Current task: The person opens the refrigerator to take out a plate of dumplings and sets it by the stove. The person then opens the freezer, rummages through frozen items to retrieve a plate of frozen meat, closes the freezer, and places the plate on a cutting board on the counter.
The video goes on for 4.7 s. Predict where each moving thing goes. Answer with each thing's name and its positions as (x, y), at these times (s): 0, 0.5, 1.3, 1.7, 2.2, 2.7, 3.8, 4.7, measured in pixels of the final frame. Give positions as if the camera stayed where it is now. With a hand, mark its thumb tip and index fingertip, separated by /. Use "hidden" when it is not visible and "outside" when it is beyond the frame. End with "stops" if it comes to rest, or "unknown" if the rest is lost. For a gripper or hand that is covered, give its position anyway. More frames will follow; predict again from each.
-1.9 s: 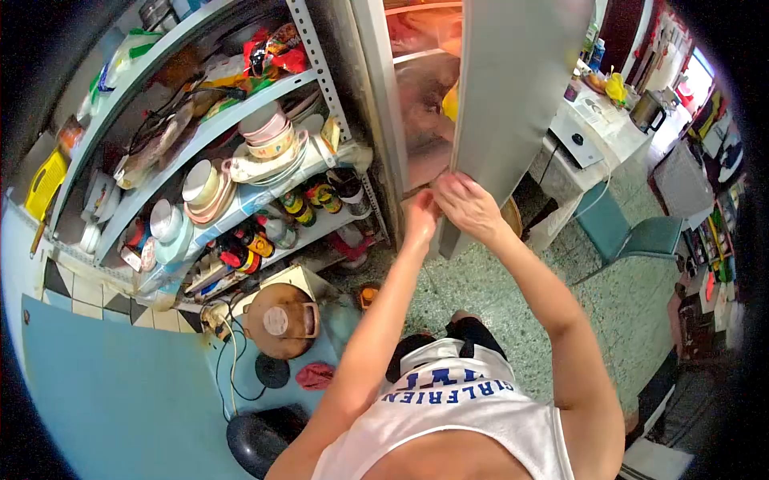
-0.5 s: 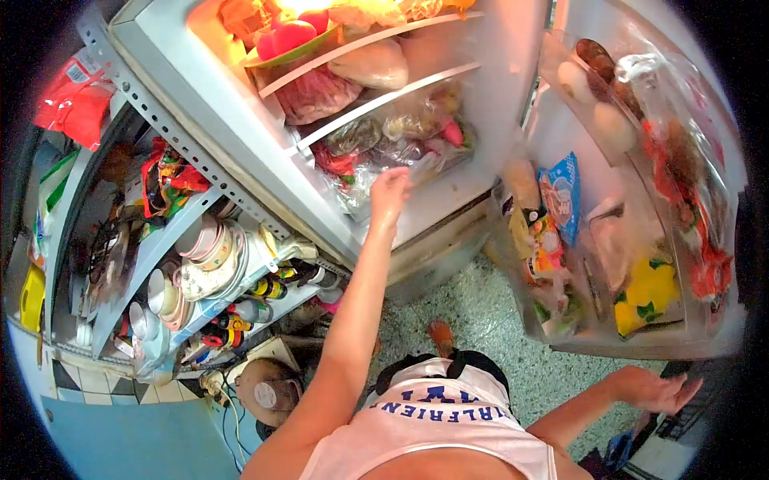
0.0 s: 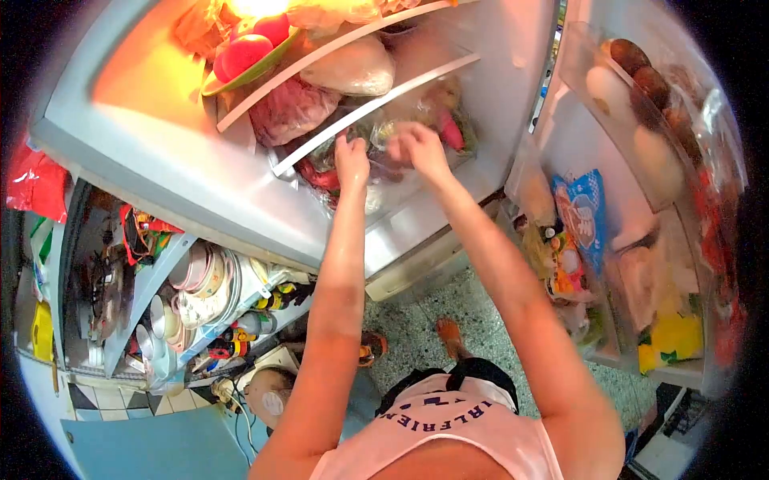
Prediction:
plate of dumplings: hidden hidden (376, 116) (398, 133) (404, 186) (351, 333) outside outside
left hand: (362, 138)/(354, 126) (361, 154)/(346, 141) (356, 152)/(345, 142) (344, 153)/(345, 141) (346, 194)/(364, 191) (339, 347)/(329, 331) outside outside/(371, 475)
right hand: (402, 135)/(396, 129) (381, 90)/(381, 93) (403, 116)/(403, 126) (434, 144)/(431, 155) (458, 200)/(450, 199) (417, 312)/(407, 300) (362, 471)/(364, 467) (386, 479)/(387, 477)

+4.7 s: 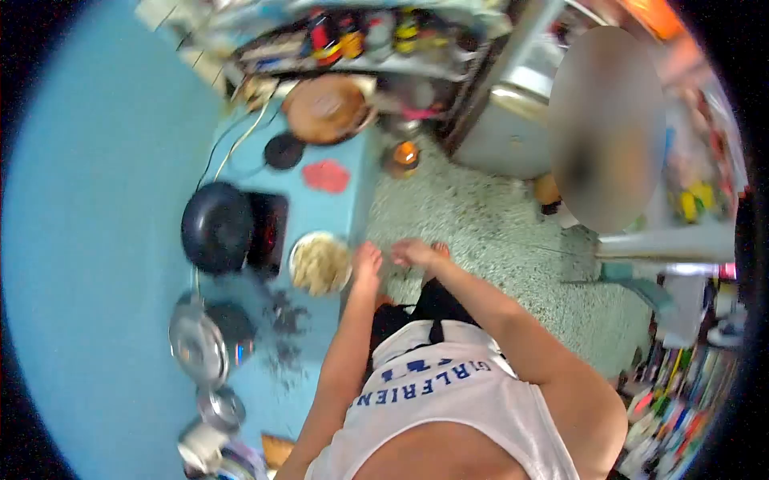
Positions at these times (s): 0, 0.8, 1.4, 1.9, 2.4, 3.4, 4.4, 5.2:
grey upper refrigerator door: (673, 168) (673, 168) (690, 170) (667, 108) (590, 61) (538, 90) stops
grey freezer door with cream handle: (505, 138) (505, 138) (505, 138) (505, 138) (505, 138) (527, 144) (522, 140) (532, 178)
left hand: (366, 245)/(369, 243) (553, 121)/(551, 123) (583, 88)/(582, 89) (550, 52)/(551, 54) (497, 54)/(493, 57) (499, 96)/(489, 87) (501, 112)/(493, 107) (477, 131)/(480, 134)
right hand: (395, 249)/(392, 251) (726, 267)/(727, 278) (709, 226)/(712, 251) (628, 77)/(669, 95) (577, 46)/(583, 27) (511, 113)/(521, 108) (506, 124)/(522, 123) (524, 165)/(535, 161)

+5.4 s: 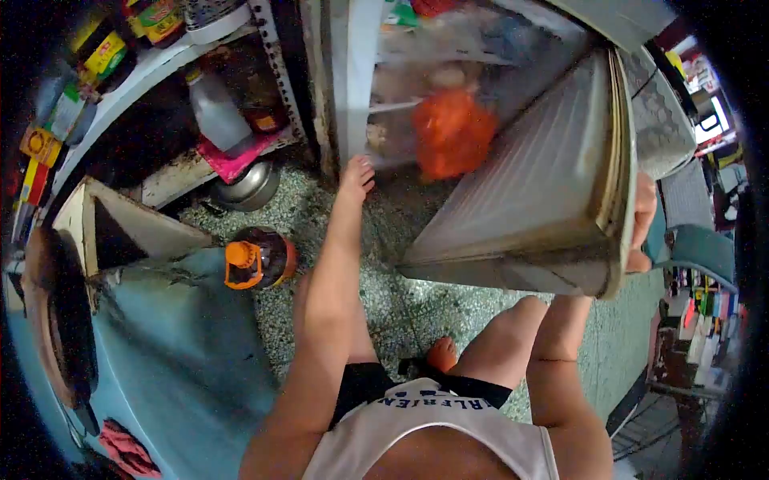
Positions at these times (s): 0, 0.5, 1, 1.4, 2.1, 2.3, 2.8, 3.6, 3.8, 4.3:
grey freezer door with cream handle: (547, 198) (577, 225) (590, 241) (575, 225) stops
orange plastic bag of scraps: (454, 132) (454, 132) (454, 132) (465, 197) (445, 185) (439, 192) (427, 214) (422, 219) (425, 222) (415, 225)
small yellow food scrap: (427, 178) (427, 178) (427, 178) (427, 178) (427, 178) (427, 178) (427, 178) (460, 200) (459, 202) (457, 208)
left hand: (359, 152)/(365, 155) (405, 188)/(388, 185) (399, 241)/(406, 221) (431, 214)/(407, 209) (401, 211)/(400, 213) (429, 245)/(426, 244) (409, 224)/(409, 207) (405, 201)/(414, 173) (424, 202)/(440, 191) (411, 203)/(411, 200)
right hand: (633, 270)/(624, 204) (683, 323)/(686, 276) (690, 313)/(693, 299) (534, 230)/(535, 222) (426, 168)/(436, 166) (430, 178)/(435, 176) (438, 190)/(439, 181) (446, 196)/(447, 192) (447, 200)/(446, 195) (458, 204)/(460, 203)

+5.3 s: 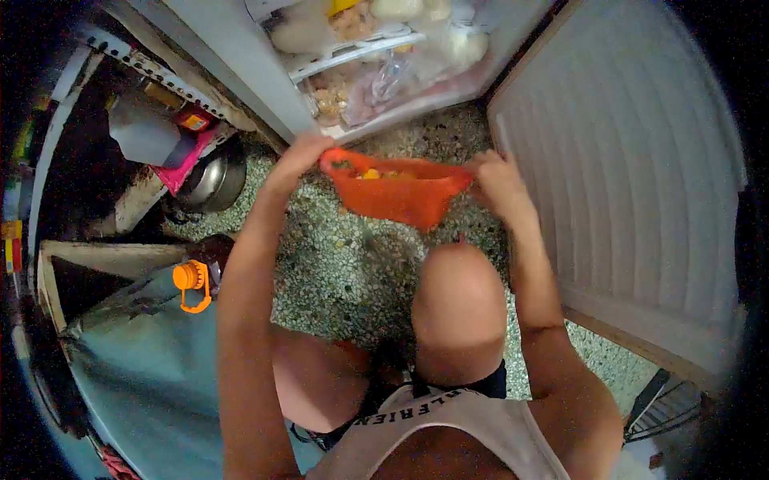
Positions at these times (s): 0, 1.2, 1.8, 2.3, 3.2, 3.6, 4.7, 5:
orange plastic bag of scraps: (396, 192) (379, 206) (369, 216) stops
left hand: (334, 142)/(333, 157) (314, 165)/(316, 177) (333, 163)/(334, 165) (311, 123)/(313, 115) outside outside outside outside
right hand: (472, 192)/(467, 175) (415, 161)/(419, 164) outside outside outside outside outside outside

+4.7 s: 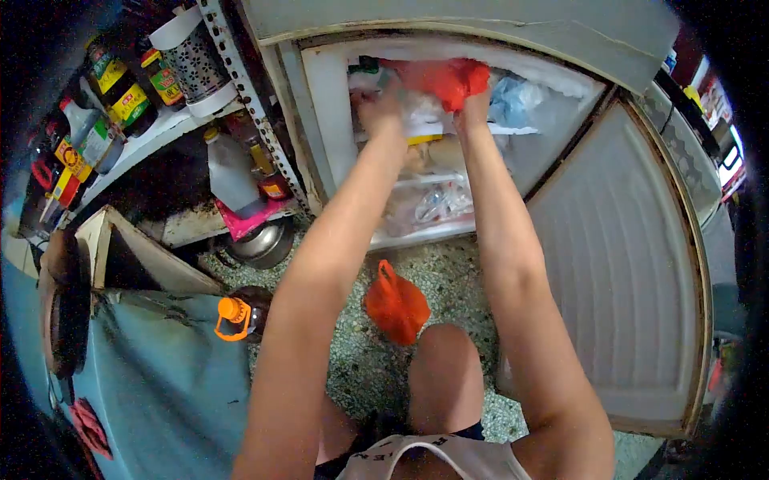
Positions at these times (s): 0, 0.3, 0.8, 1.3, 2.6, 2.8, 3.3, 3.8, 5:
orange plastic bag of scraps: (396, 307) (396, 307) (396, 307) (396, 307) (396, 307) (397, 308) (460, 181) (426, 66) (418, 91)
red plastic bag: (445, 80) (450, 86) (446, 91) (498, 108) (466, 307) stops
green and white food packet: (373, 78) (376, 80) (390, 117) (395, 135) (356, 245) (349, 246) (355, 222) (395, 117) (445, 65)
left hand: (401, 79)/(378, 81) (396, 74)/(381, 90) (395, 122)/(381, 133) (393, 144)/(386, 143) (339, 252)/(342, 250) (329, 253)/(332, 250) (312, 235)/(334, 228) (359, 132)/(376, 131) (433, 103)/(439, 81)
right hand: (460, 68)/(458, 60) (471, 72)/(468, 66) (472, 88)/(470, 79) (535, 116)/(530, 107) (404, 322)/(402, 279) (413, 293)/(404, 278) (498, 155)/(497, 136) (421, 73)/(431, 62) (457, 74)/(459, 63)

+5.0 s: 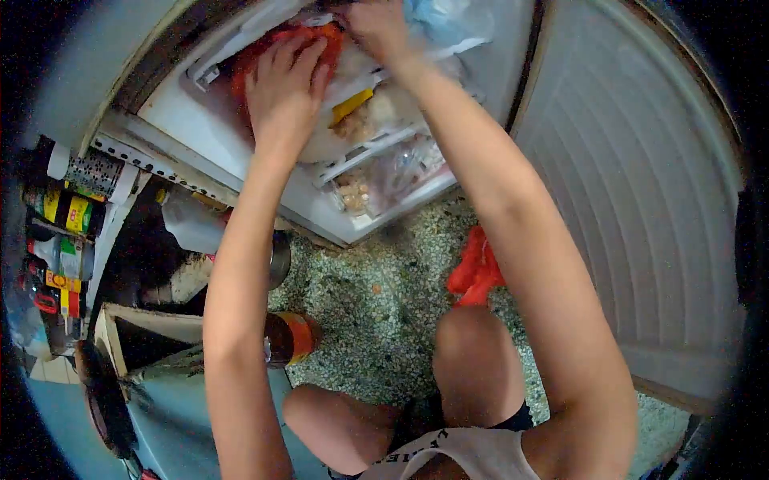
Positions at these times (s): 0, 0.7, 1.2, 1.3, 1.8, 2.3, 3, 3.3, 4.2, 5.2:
orange plastic bag of scraps: (282, 66) (301, 59) (282, 60) (280, 63) (276, 72) (275, 77) (281, 80) stops
green and white food packet: (315, 17) (337, 8) (326, 9) (321, 11) (310, 16) hidden hidden hidden (312, 17) hidden
clear bag of white buns: (390, 106) (395, 101) (389, 103) (389, 103) (389, 103) (389, 103) (394, 96) (391, 95) (411, 80) (405, 93)
clear bag of pale frozen food: (322, 142) (322, 142) (322, 142) (322, 142) (322, 142) (322, 142) (310, 135) (309, 137) (310, 132) (317, 135)
frozen food package with yellow label: (352, 114) (352, 114) (352, 114) (352, 114) (352, 114) (352, 114) (352, 114) (352, 114) (367, 100) (365, 114)
left hand: (318, 66)/(311, 38) (327, 86)/(318, 61) (332, 67)/(327, 30) (331, 68)/(326, 30) (334, 72)/(323, 33) (332, 73)/(328, 34) (351, 167)/(355, 131) (346, 166)/(345, 126) (358, 129)/(353, 114) (350, 164)/(301, 143)
right hand: (343, 18)/(343, 5) (385, 107)/(394, 80) (347, 16)/(347, 5) (346, 21)/(351, 13) (324, 9)/outside (334, 24)/(351, 2) (384, 92)/(422, 65) (384, 85)/(423, 65) (414, 88)/(432, 72) (347, 140)/(341, 150)

